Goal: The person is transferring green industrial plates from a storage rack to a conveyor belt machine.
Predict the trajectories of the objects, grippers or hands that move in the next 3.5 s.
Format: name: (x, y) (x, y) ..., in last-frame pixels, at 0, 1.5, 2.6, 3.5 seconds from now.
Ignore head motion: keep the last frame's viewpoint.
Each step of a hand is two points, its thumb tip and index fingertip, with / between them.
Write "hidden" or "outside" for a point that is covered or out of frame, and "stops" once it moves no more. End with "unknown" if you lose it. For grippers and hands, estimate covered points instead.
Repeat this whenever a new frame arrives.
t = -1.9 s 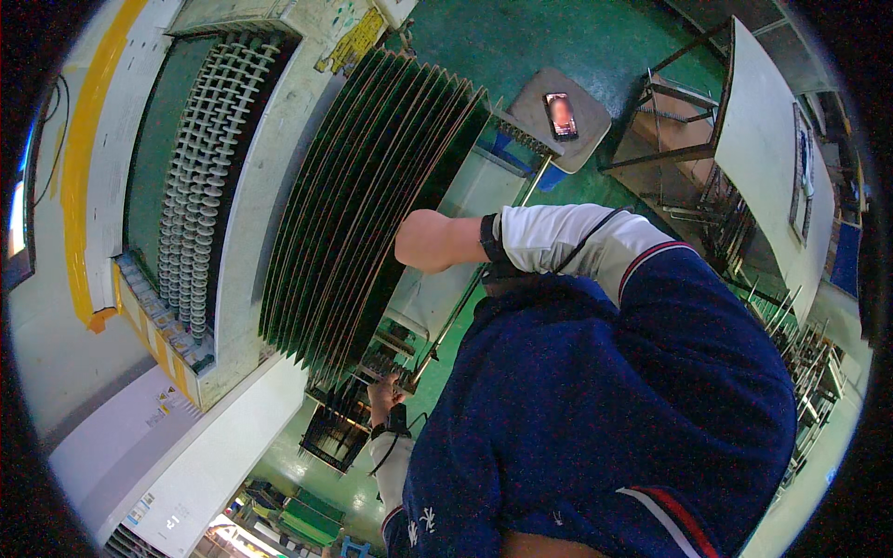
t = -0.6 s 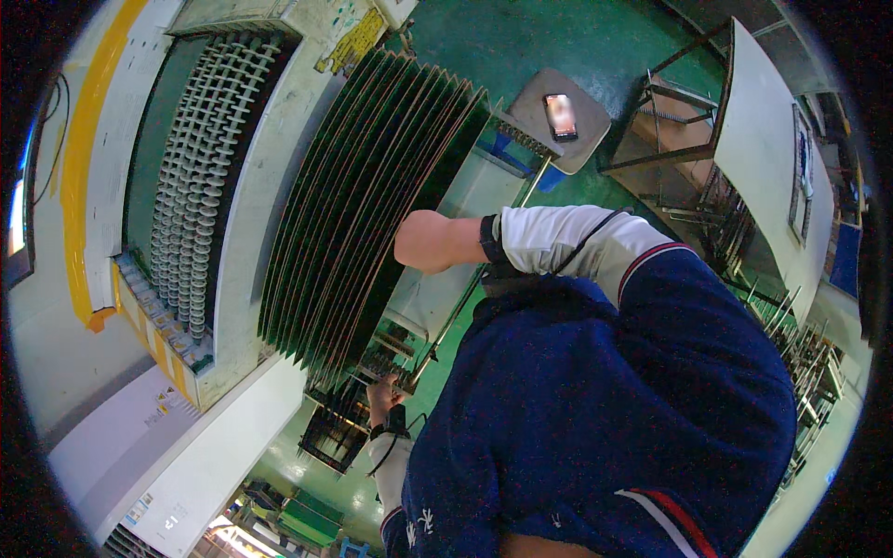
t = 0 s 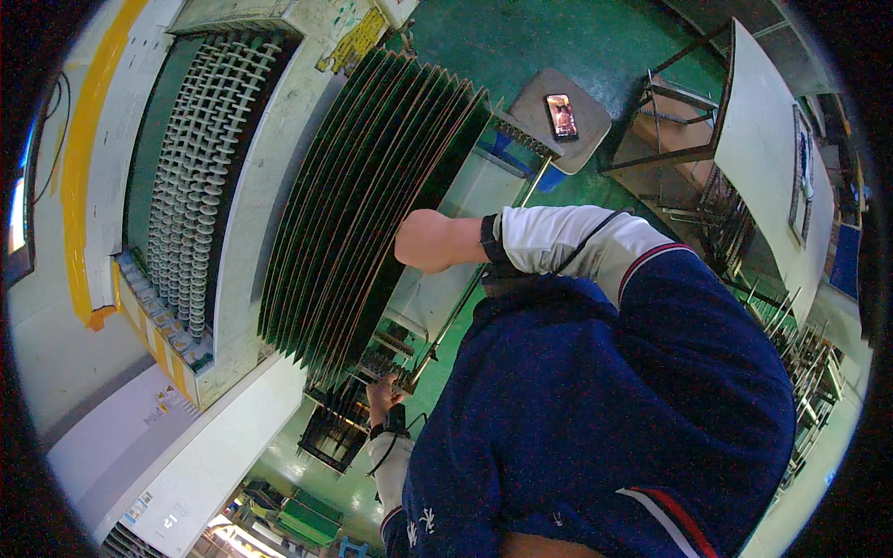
green rectangular plate: (409, 229) (412, 246) (148, 291) (148, 210)
left hand: (395, 375)/(392, 382) (395, 376)/(389, 377) (396, 363)/(394, 372) (409, 361)/(402, 371)
right hand: (427, 256)/(425, 253) (428, 262)/(425, 261) (255, 169)/(241, 163) (217, 209)/(218, 209)

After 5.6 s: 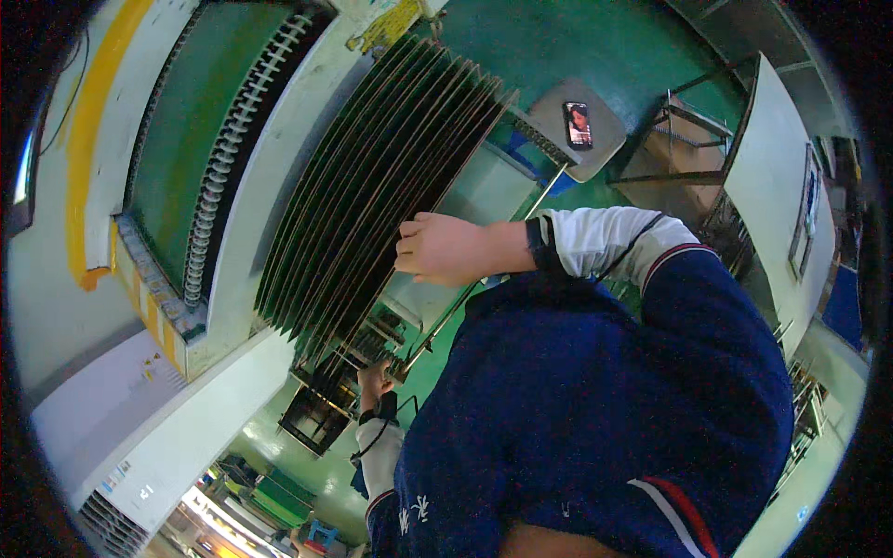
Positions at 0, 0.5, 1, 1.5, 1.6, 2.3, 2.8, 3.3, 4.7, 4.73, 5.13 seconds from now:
right hand: (423, 280)/(415, 266) (430, 281)/(424, 272) (427, 258)/(426, 252) stops

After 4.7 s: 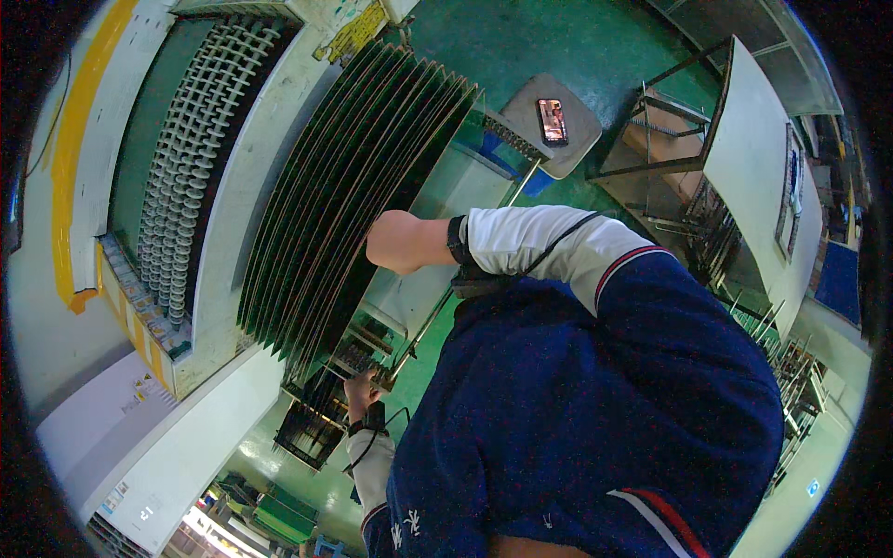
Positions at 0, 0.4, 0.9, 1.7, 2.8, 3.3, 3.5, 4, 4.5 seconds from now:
green rectangular plate: (386, 223) (388, 224) (390, 224) (390, 224) (129, 519) (92, 350) (107, 283) (121, 225) (95, 238)
left hand: (377, 378)/(369, 379) (376, 372)/(369, 380) (375, 368)/(367, 378) (373, 369)/(367, 379) (377, 368)/(373, 372) (379, 356)/(379, 367) (384, 356)/(381, 368) (384, 361)/(381, 372) (389, 368)/(380, 376)
right hand: (403, 258)/(399, 256) (402, 257)/(400, 254) (405, 257)/(401, 254) (405, 255)/(401, 253) (298, 195)/(280, 168) (210, 171)/(191, 158) (223, 182)/(217, 181) (206, 195)/(209, 196) (191, 195)/(203, 203)

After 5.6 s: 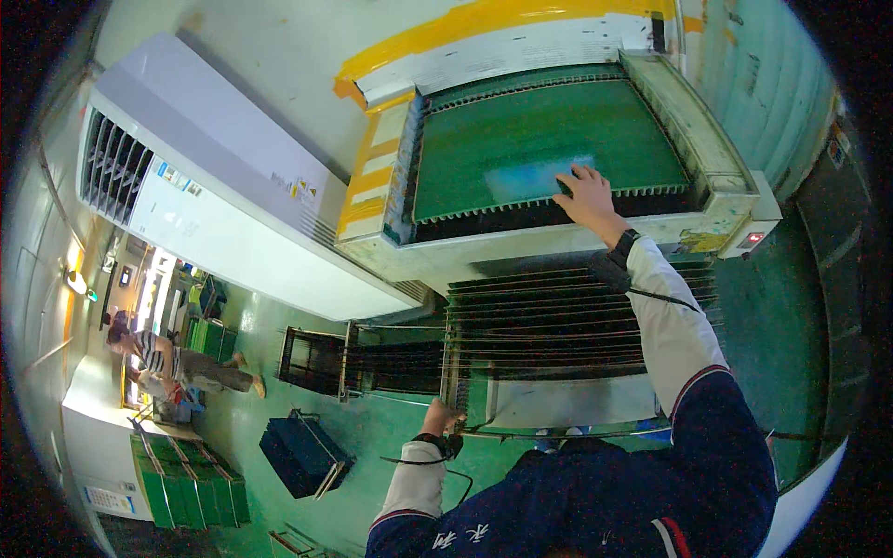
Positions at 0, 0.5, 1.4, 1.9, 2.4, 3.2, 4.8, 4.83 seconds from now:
green rectangular plate: hidden hidden (603, 371) (589, 367) (584, 363) (579, 359) (592, 359) (591, 358)
left hand: (462, 417)/(451, 418) (458, 412)/(451, 419) (480, 397)/(475, 404) (470, 404)/(459, 403) (468, 407)/(454, 410) (443, 407)/(453, 411) (449, 419)/(438, 417) (448, 418)/(438, 416)
right hand: (560, 199)/(563, 176) (562, 240)/(564, 215) (596, 417)/(601, 384) (587, 392)/(596, 381) (584, 387)/(590, 377) (581, 387)/(583, 382) (572, 385)/(571, 378) (572, 386)/(571, 378)

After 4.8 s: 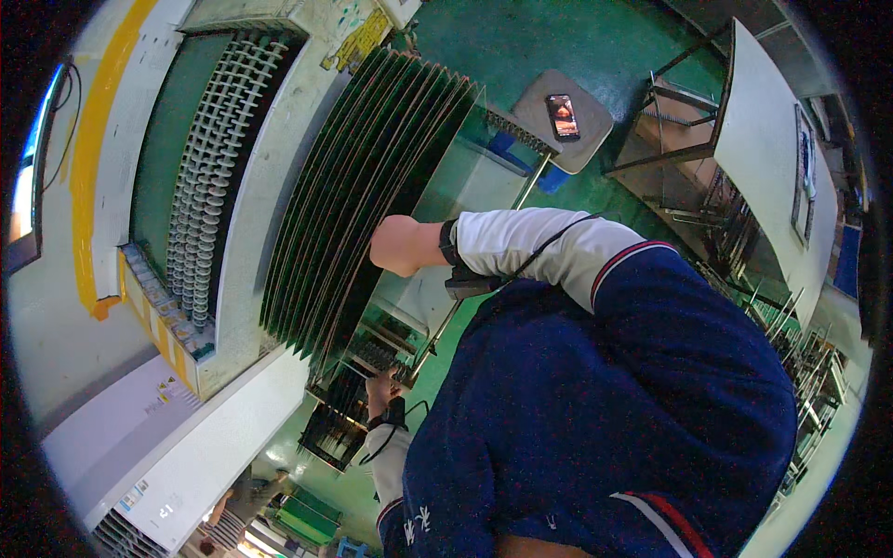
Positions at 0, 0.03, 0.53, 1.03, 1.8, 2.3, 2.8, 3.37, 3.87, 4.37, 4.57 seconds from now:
green rectangular plate: (391, 227) (390, 228) (390, 228) (391, 228) (390, 229) (390, 228) (392, 230) (169, 256) (216, 234) (221, 189) (212, 194)
right hand: (404, 263)/(398, 258) (405, 263)/(398, 258) (405, 263)/(398, 258) (403, 264)/(399, 259) (405, 265)/(399, 259) (405, 262)/(400, 257) (371, 274)/(365, 268) (240, 172)/(230, 151) (272, 231)/(259, 219) (252, 213)/(259, 216) (249, 220)/(261, 227)

